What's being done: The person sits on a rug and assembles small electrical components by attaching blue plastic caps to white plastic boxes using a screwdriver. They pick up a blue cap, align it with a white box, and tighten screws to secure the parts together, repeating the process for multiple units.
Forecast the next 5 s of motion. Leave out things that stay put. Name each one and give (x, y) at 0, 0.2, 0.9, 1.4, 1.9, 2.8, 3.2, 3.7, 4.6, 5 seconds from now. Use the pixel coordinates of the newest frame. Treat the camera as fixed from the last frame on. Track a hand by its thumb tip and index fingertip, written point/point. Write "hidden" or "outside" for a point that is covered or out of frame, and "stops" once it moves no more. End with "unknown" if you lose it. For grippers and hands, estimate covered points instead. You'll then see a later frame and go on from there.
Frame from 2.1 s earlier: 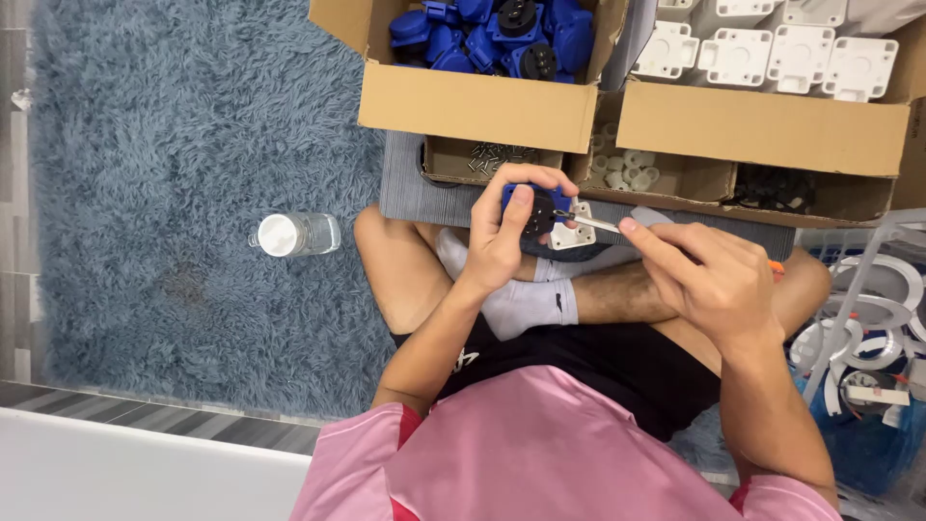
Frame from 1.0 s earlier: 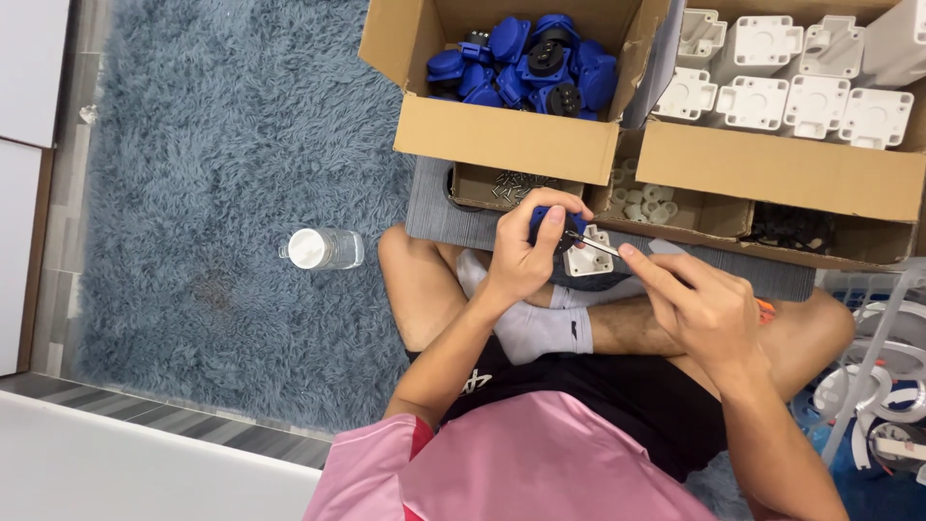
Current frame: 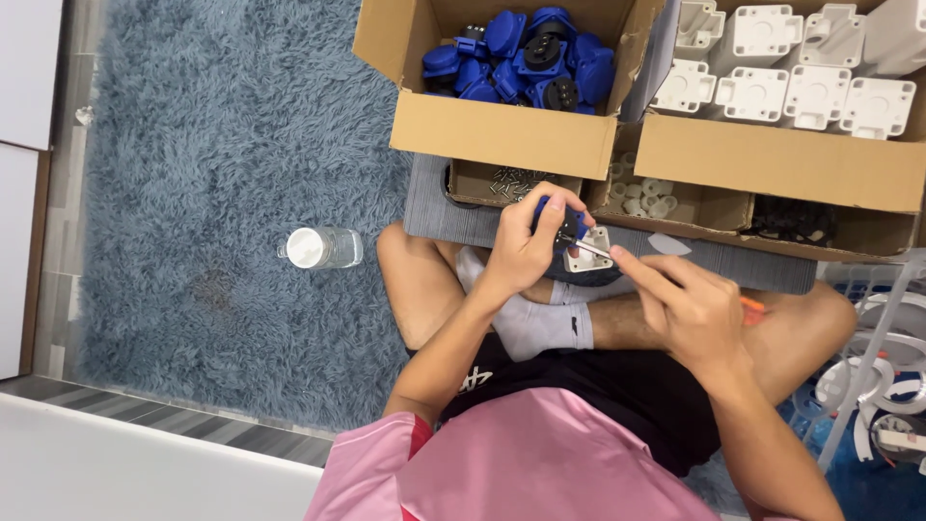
blue socket cap with black terminal back: (560, 221) (561, 226) (561, 225) (559, 224) (554, 220) (560, 224) (555, 220) (568, 226) (551, 240) (347, 227)
orange-handled screwdriver: (660, 272) (645, 288) (643, 289) (640, 293) (663, 274) (655, 278) (661, 277) (677, 280) (661, 292) outside
left hand: (561, 196)/(583, 210) (564, 200)/(588, 209) (570, 199)/(593, 208) (567, 201)/(588, 211) (553, 193)/(576, 205) (556, 195)/(581, 211) (545, 193)/(573, 202) (568, 196)/(593, 212) (554, 213)/(572, 224) (350, 211)/(364, 211)
right hand: (639, 264)/(611, 257) (618, 273)/(598, 261) (610, 275)/(596, 261) (612, 278)/(594, 265) (632, 256)/(611, 248) (626, 262)/(607, 253) (631, 260)/(619, 253) (644, 260)/(623, 256) (627, 279)/(618, 273) (906, 299)/(906, 303)

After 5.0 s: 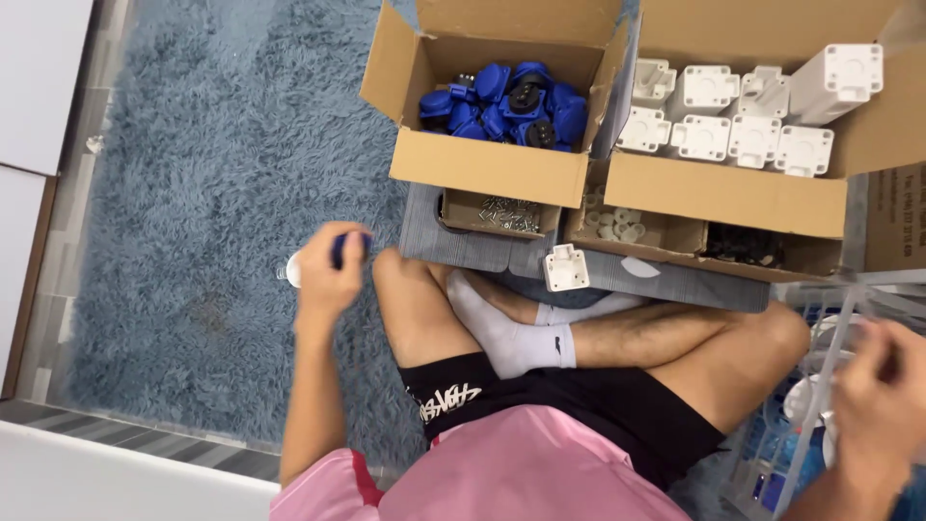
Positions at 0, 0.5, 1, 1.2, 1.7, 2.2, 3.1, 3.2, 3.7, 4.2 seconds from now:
blue socket cap with black terminal back: (349, 249) (133, 348) (267, 264) (440, 243) (531, 297) (570, 323) (564, 328) (565, 327) (583, 320) (575, 311)
orange-handled screwdriver: (886, 365) (829, 340) (773, 316) (752, 307) (629, 353) (595, 347) (587, 357) (588, 354) (640, 346) (634, 353)
left hand: (353, 234)/(364, 235) (138, 324)/(133, 323) (254, 258)/(260, 244) (446, 261)/(434, 219) (538, 302)/(538, 274) (561, 299)/(589, 292) (560, 302)/(584, 299) (563, 310)/(584, 297) (600, 351)/(606, 295) (580, 329)/(584, 284)

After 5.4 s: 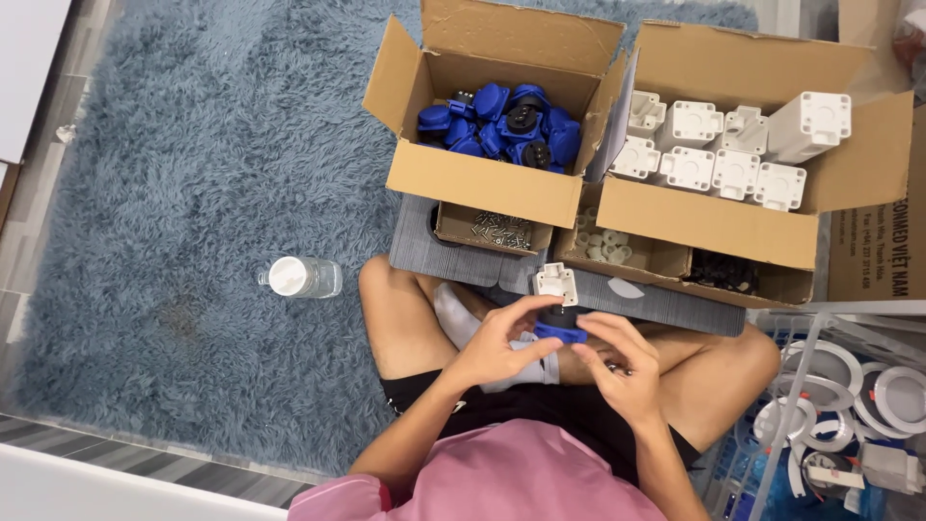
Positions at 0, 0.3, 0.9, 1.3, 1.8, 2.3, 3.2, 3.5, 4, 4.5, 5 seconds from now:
blue socket cap with black terminal back: (560, 324) (558, 327) (561, 326) (562, 329) (562, 330) (548, 329) (446, 89) stops
orange-handled screwdriver: (621, 372) (624, 359) (625, 357) (620, 359) (616, 360) (612, 364) (533, 390) (535, 388) stops
white plastic box: (554, 285) (554, 285) (554, 285) (554, 285) (554, 285) (554, 285) (554, 285) (555, 283) (550, 290) (573, 331) (564, 327)
left hand: (561, 347)/(562, 301) (563, 352)/(564, 302) (564, 355)/(566, 310) (562, 349)/(564, 307) (560, 352)/(563, 317) (558, 353)/(554, 307) (512, 207)/(506, 177) (569, 337)/(583, 300) (554, 313)/(561, 313) (574, 358)/(559, 341) (552, 334)/(558, 295)
right hand: (573, 345)/(579, 324) (576, 337)/(576, 316) (578, 334)/(578, 316) (577, 336)/(580, 318) (588, 335)/(584, 306) (572, 351)/(575, 317) (518, 395)/(523, 398) (517, 372)/(515, 366) (558, 341)/(556, 335) (580, 335)/(583, 305) (558, 354)/(584, 309)

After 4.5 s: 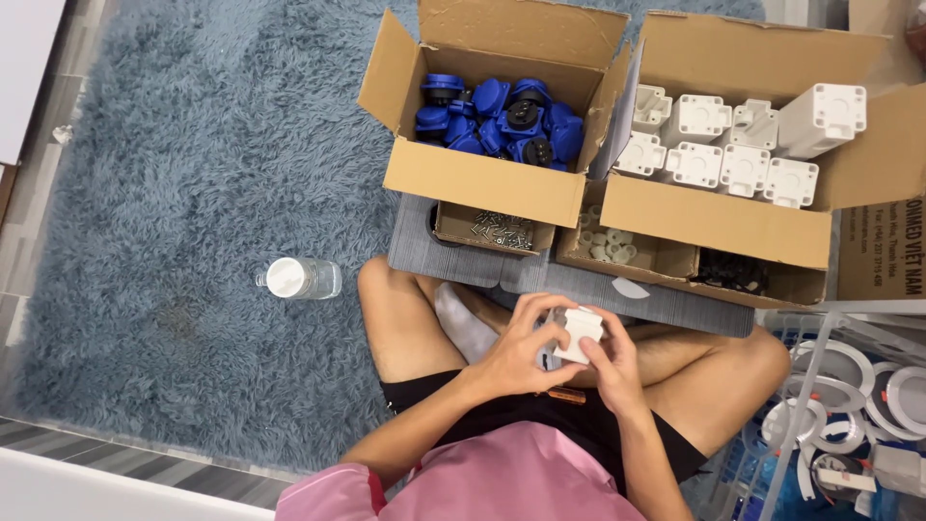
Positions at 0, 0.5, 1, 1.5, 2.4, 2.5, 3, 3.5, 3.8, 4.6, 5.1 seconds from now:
white plastic box: (577, 334) (568, 330) (568, 336) (557, 332) (557, 336) (559, 331) (559, 337) (564, 334) (567, 335) stops
left hand: (580, 363)/(563, 345) (556, 338)/(562, 298) (569, 366)/(566, 308) (555, 336)/(561, 302) (558, 350)/(561, 310) (562, 361)/(563, 317) (555, 342)/(560, 304) (562, 355)/(563, 300) (562, 355)/(563, 307) (561, 355)/(563, 302) (565, 364)/(569, 312)
right hand: (584, 337)/(588, 306) (563, 358)/(589, 312) (581, 343)/(584, 303) (556, 360)/(577, 311) (568, 361)/(578, 319) (574, 353)/(585, 306) (571, 363)/(582, 317) (572, 357)/(581, 311) (588, 353)/(587, 306) stops

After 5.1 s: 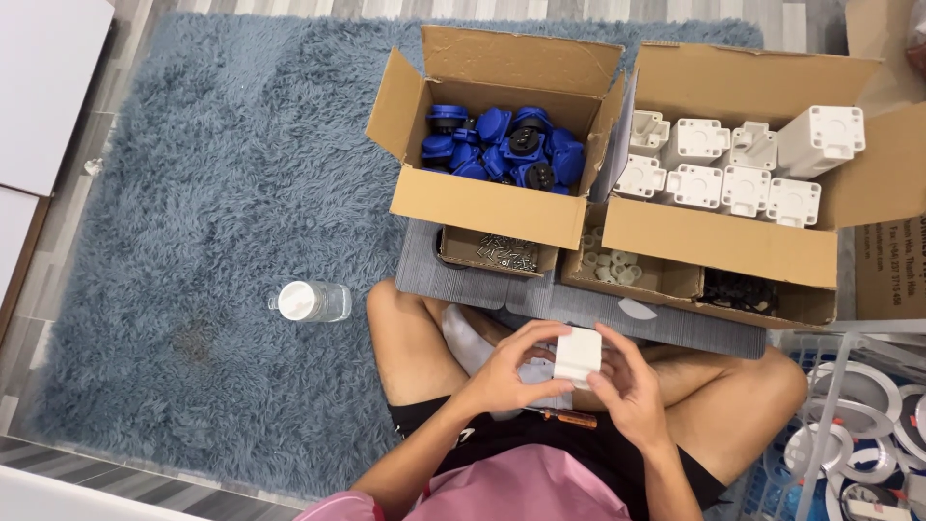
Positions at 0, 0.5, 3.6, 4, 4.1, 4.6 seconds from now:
white plastic box: (577, 356) (573, 354) (813, 189) stops
assembled white box with blue cap: hidden hidden hidden hidden (863, 427) (568, 330)
left hand: (568, 385)/(571, 333) (564, 380)/(567, 333) (543, 360)/(539, 352) (545, 362)/(547, 356) (556, 366)/(561, 360) (567, 349)/(575, 321)

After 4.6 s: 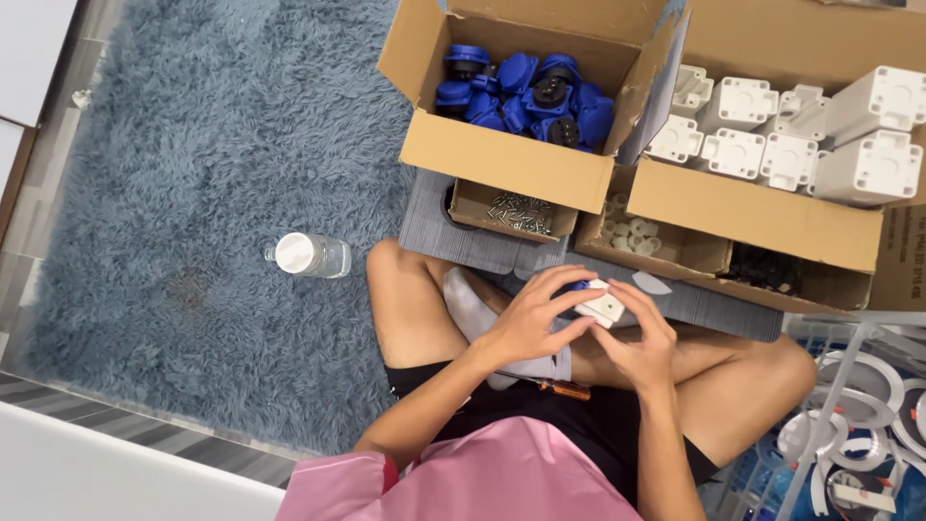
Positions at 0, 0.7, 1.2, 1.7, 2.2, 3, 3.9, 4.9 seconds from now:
small white cable gland: (612, 310) (604, 291) (601, 292) (601, 291) (601, 292) (603, 292) (635, 236) hidden
left hand: (594, 321)/(605, 293) (612, 300)/(601, 285) (605, 298)/(606, 283) (604, 299)/(608, 284) (602, 299)/(612, 287) (614, 301)/(605, 282) (631, 249)/(633, 250) (591, 303)/(610, 300)
right hand: (587, 320)/(610, 290) (583, 307)/(603, 278) (585, 306)/(603, 278) (585, 306)/(603, 279) (584, 307)/(604, 280) (583, 308)/(604, 279) (577, 307)/(604, 276) (594, 360)/(607, 341)

